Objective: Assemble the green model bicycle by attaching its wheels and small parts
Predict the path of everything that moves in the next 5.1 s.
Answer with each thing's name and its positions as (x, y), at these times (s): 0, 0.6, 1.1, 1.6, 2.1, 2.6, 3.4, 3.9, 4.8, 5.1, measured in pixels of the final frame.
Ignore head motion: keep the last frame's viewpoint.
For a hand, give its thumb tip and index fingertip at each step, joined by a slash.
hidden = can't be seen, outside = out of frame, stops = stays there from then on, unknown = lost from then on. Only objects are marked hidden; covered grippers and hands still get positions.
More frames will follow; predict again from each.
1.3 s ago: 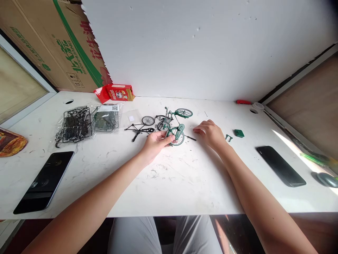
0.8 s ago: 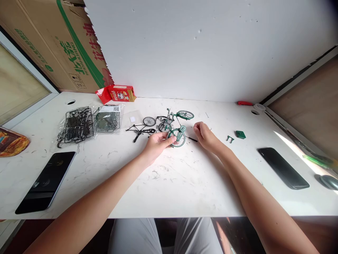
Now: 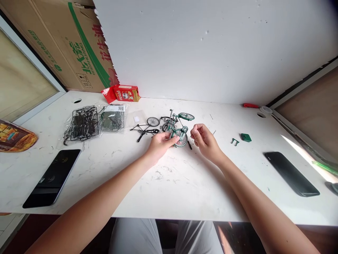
left hand: (180, 137)/(179, 136) (182, 138)/(181, 137) (182, 138)/(180, 138) (182, 137)/(179, 139) (182, 138)/(178, 139) (183, 139)/(177, 142) (185, 141)/(178, 145) (182, 139)/(177, 141) (182, 140)/(178, 142) (183, 142)/(178, 143)
right hand: (194, 130)/(193, 133) (188, 136)/(187, 136) (189, 134)/(188, 136) (185, 138)/(185, 138) (187, 139)/(186, 139) (185, 140)/(188, 141) (186, 139)/(190, 142) (188, 140)/(186, 139) (186, 142)/(189, 147) (183, 142)/(192, 149)

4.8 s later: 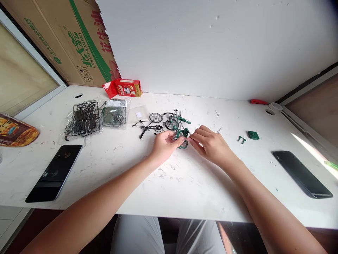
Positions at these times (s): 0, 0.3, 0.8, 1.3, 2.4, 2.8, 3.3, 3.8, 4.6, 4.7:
left hand: (187, 137)/(182, 139) (188, 139)/(182, 141) (185, 136)/(179, 137) (184, 136)/(177, 139) stops
right hand: (190, 140)/(193, 145) (188, 140)/(196, 147) (189, 140)/(194, 146) (188, 140)/(191, 143) (188, 138)/(197, 147) (187, 139)/(187, 138) (187, 138)/(191, 142) stops

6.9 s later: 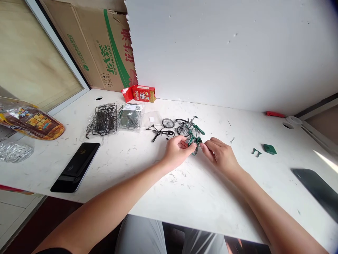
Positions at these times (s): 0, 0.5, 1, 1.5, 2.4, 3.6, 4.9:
green model bicycle: (194, 135) (193, 135) (201, 137) (201, 135) (198, 136) (198, 142) (203, 143)
left hand: (197, 145)/(190, 145) (197, 144)/(190, 143) (204, 154)/(197, 142) (199, 146)/(196, 142) (194, 145)/(194, 144) (195, 147)/(194, 145) (198, 146)/(195, 145)
right hand: (202, 146)/(208, 155) (201, 147)/(201, 148) (208, 142)/(214, 156) (205, 146)/(205, 148) (205, 148)/(202, 146) (203, 149)/(199, 147) (204, 146)/(205, 148)

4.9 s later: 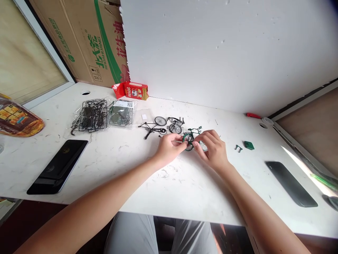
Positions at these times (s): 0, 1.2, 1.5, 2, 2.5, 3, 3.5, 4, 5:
green model bicycle: (193, 139) (193, 146) (195, 146) (196, 147) (197, 147) (195, 149) (198, 152) (199, 155) (196, 153)
left hand: (189, 142)/(186, 141) (190, 146)/(192, 144) (190, 145)/(192, 145) (190, 147)/(192, 147) (189, 146)/(192, 147) (186, 143)/(194, 145) (195, 150)/(197, 149) (195, 152)/(197, 153) (189, 149)/(196, 152)
right hand: (194, 142)/(195, 144) (199, 139)/(196, 140) (195, 141)/(194, 143) (196, 141)/(194, 144) (196, 145)/(196, 140) (197, 143)/(196, 142) (199, 145)/(200, 147) (200, 145)/(205, 155) (197, 144)/(201, 154)

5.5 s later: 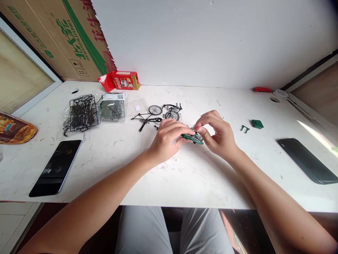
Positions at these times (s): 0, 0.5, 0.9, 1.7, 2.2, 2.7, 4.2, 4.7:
green model bicycle: (193, 137) (185, 129) (184, 128) (182, 129) (190, 138) stops
left hand: (190, 135)/(194, 135) (190, 130)/(190, 121) (185, 121)/(182, 114) (184, 122)/(181, 118) (191, 130)/(188, 124) (190, 131)/(188, 125) (189, 128)/(189, 124) (190, 129)/(185, 118)
right hand: (196, 128)/(195, 131) (202, 131)/(194, 117) (191, 130)/(188, 119) (190, 130)/(186, 121) (191, 129)/(181, 123) (190, 130)/(179, 128) (191, 128)/(180, 126) (191, 129)/(183, 124)

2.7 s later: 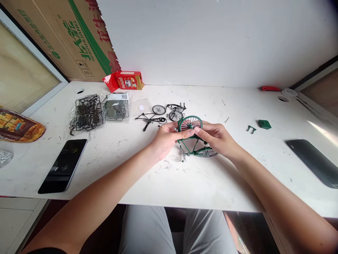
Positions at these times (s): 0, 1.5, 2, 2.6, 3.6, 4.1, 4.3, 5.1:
green model bicycle: (194, 138) (195, 139) (196, 138) (197, 150) (197, 146) (197, 145) (195, 144) (194, 148)
left hand: (195, 131)/(193, 125) (195, 129)/(194, 124) (195, 129)/(189, 118) (192, 130)/(190, 123) (194, 131)/(191, 126) (199, 133)/(187, 123) (203, 139)/(194, 130) (199, 135)/(193, 134)
right hand: (195, 130)/(184, 128) (196, 129)/(185, 126) (197, 129)/(188, 125) (197, 129)/(193, 129) (197, 129)/(195, 132) (197, 131)/(202, 131) (196, 131)/(204, 132) (199, 128)/(205, 133)

